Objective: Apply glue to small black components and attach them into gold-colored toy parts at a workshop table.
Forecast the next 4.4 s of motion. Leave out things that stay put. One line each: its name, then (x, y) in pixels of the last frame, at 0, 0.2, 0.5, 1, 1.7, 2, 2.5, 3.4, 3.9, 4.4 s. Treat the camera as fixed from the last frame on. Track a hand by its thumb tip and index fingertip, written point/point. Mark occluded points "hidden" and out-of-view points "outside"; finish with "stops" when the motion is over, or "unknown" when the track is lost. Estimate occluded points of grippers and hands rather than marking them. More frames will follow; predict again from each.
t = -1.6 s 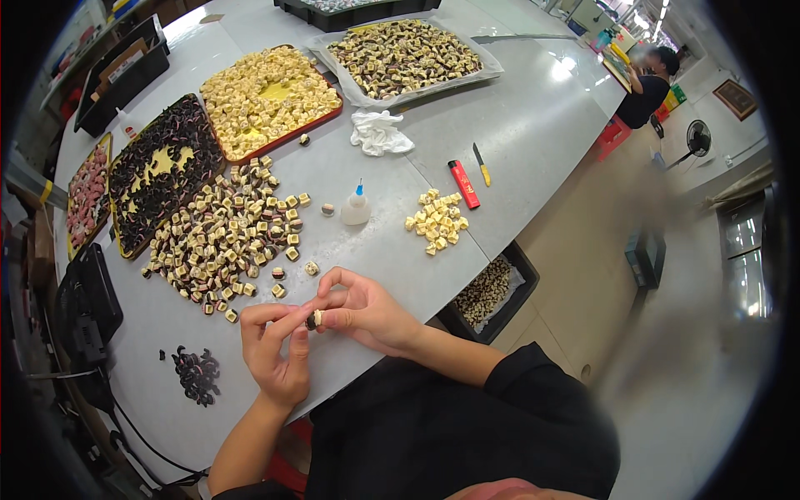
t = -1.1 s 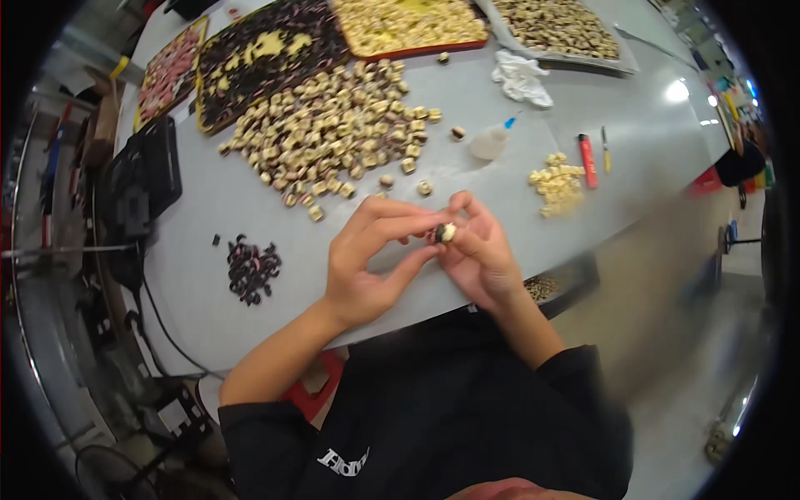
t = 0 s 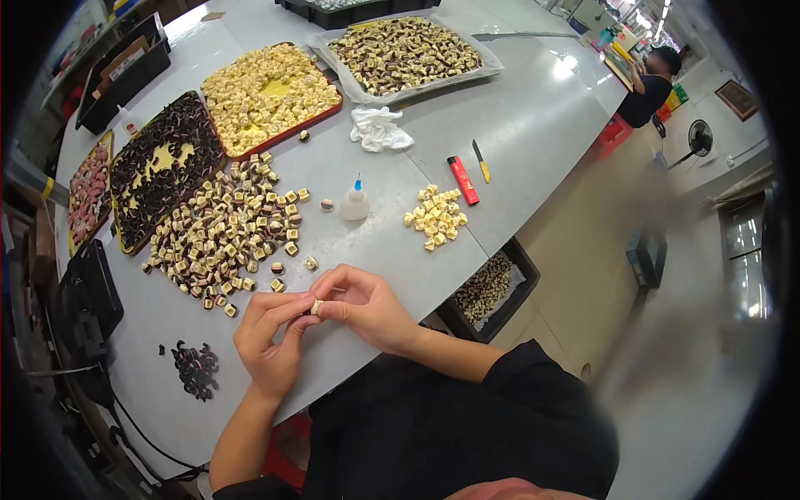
gold toy part with black piece: (316, 307) (317, 307) (314, 314) (325, 304) (327, 308) (317, 313) (267, 309) (253, 277) (255, 259) hidden
left hand: (314, 317)/(308, 300) (314, 315)/(308, 301) (309, 323)/(304, 308) (317, 312)/(309, 291) (328, 321)/(319, 295) (328, 318)/(315, 293) (272, 304)/(275, 299) (246, 282)/(257, 247) (259, 267)/(247, 248) (241, 466)/(240, 468)
right hand: (325, 310)/(321, 295) (325, 312)/(321, 296) (326, 315)/(319, 302) (333, 305)/(329, 295) (333, 308)/(331, 294) (327, 307)/(331, 295) (334, 286)/(324, 286) (341, 277)/(333, 276) stops

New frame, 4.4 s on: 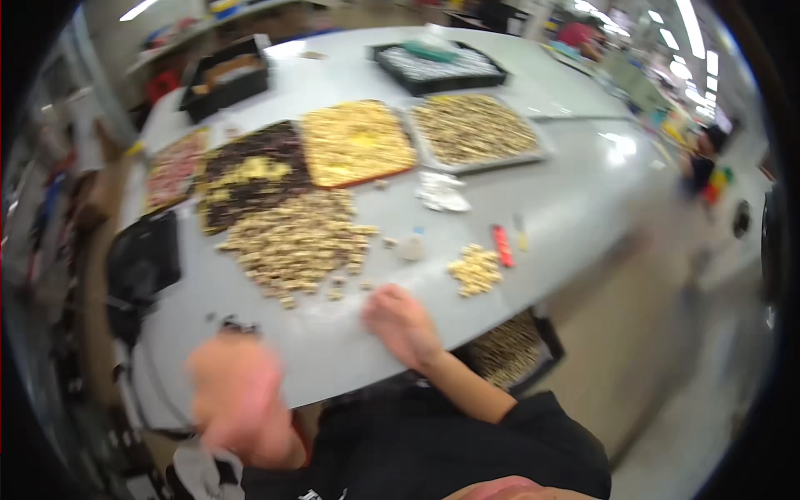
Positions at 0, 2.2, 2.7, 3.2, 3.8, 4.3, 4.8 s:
left hand: (277, 381)/(276, 381) outside outside outside (370, 368)/(352, 371) (359, 353)/(337, 350) (360, 379)/(329, 332)

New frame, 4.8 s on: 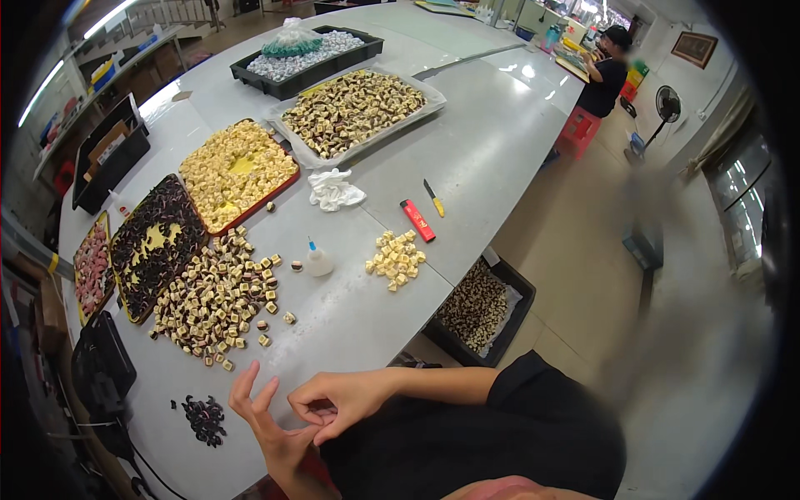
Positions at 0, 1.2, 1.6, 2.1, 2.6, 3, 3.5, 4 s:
left hand: (330, 413)/(276, 383) (315, 404)/(249, 373) (310, 404)/(245, 378) (308, 408)/(255, 386) stops
right hand: (324, 444)/(325, 420) (316, 432)/(312, 418) (311, 426)/(310, 411) (311, 423)/(315, 411) (310, 419)/(314, 408) stops

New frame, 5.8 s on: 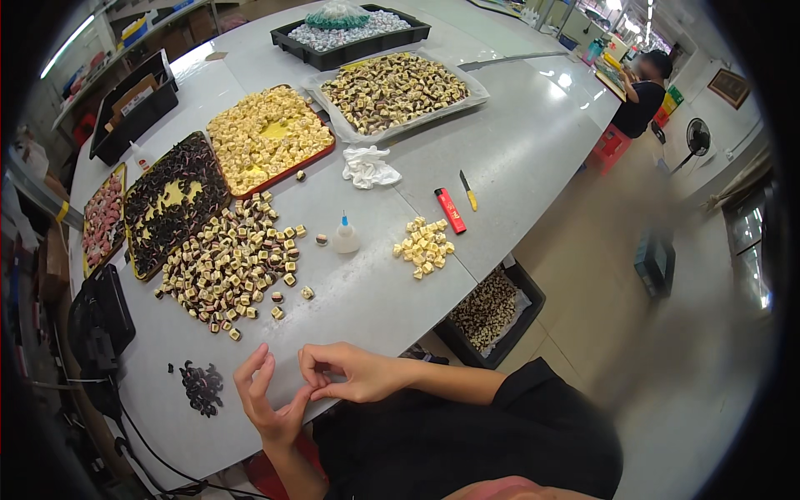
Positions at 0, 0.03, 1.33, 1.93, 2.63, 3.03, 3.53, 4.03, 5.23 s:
left hand: (312, 384)/(270, 360) (312, 384)/(270, 360) (310, 382)/(270, 361) (311, 382)/(268, 363) (308, 381)/(268, 363) (305, 382)/(264, 364) (315, 379)/(281, 358) (312, 378)/(278, 356) (308, 381)/(295, 366)

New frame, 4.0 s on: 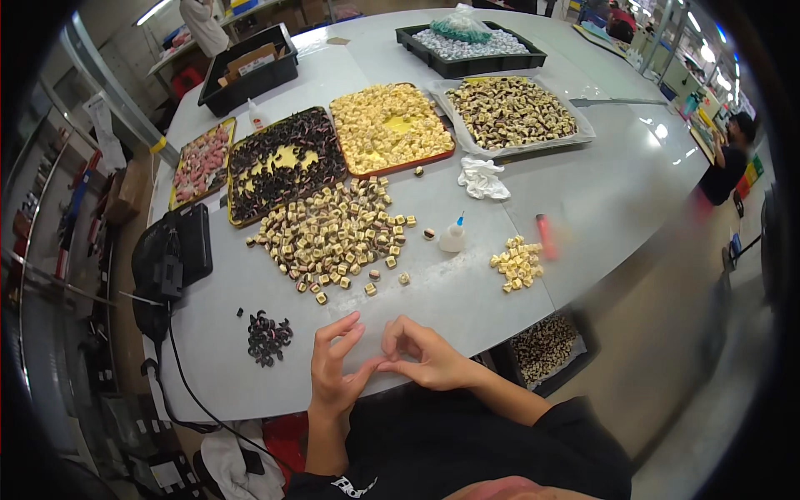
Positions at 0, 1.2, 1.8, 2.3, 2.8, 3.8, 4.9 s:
left hand: (382, 357)/(363, 327) (376, 359)/(372, 341) unknown
right hand: (385, 369)/(391, 353) (376, 371)/(385, 352) (378, 374)/(385, 353) (378, 373)/(384, 352) (377, 379)/(383, 363) stops

